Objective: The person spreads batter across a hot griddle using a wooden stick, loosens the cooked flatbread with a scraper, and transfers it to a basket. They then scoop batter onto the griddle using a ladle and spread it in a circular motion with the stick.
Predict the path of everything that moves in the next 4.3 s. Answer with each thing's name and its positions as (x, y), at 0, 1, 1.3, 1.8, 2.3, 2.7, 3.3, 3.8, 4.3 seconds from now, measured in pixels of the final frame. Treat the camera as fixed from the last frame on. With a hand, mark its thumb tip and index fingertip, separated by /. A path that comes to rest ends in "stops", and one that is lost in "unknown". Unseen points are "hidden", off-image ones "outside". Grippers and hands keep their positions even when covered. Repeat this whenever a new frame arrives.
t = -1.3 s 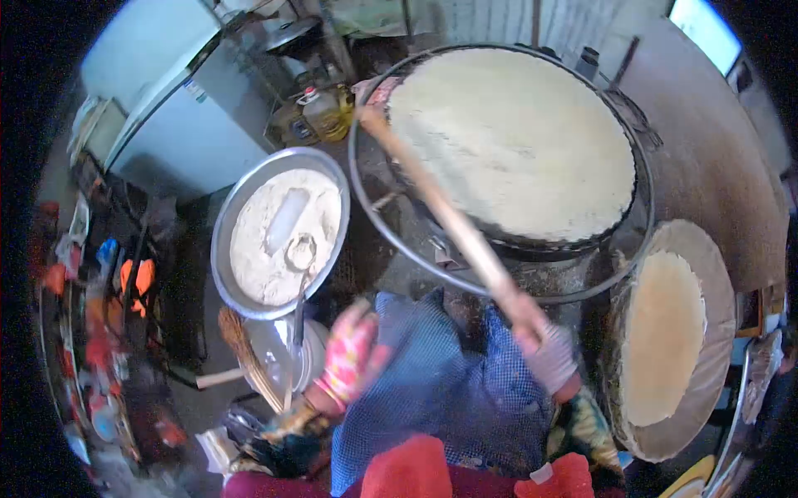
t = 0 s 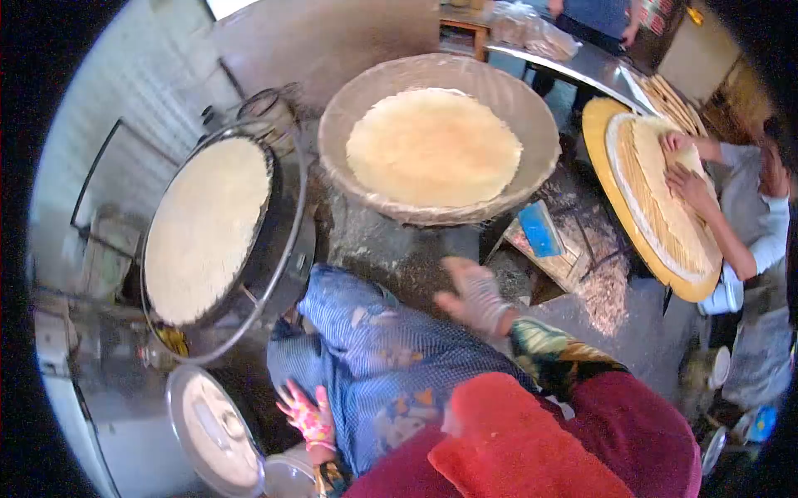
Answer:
blue scraper: (540, 229) (204, 300) (199, 285) (198, 278) (200, 291) (205, 292) (201, 291) (183, 307) (172, 305)
left hand: (318, 387)/(285, 380) (289, 384)/(262, 380) (173, 387)/(155, 383) (185, 357)/(183, 357) (294, 325)/(282, 315) (288, 370)/(260, 364) unknown
right hand: (445, 294)/(452, 260) (253, 283)/(244, 281) (235, 266)/(228, 265) (231, 259)/(229, 257) (228, 268)/(228, 265) (229, 266)/(230, 263) (222, 266)/(223, 264) (214, 286)/(209, 285) (199, 287)/(196, 283)

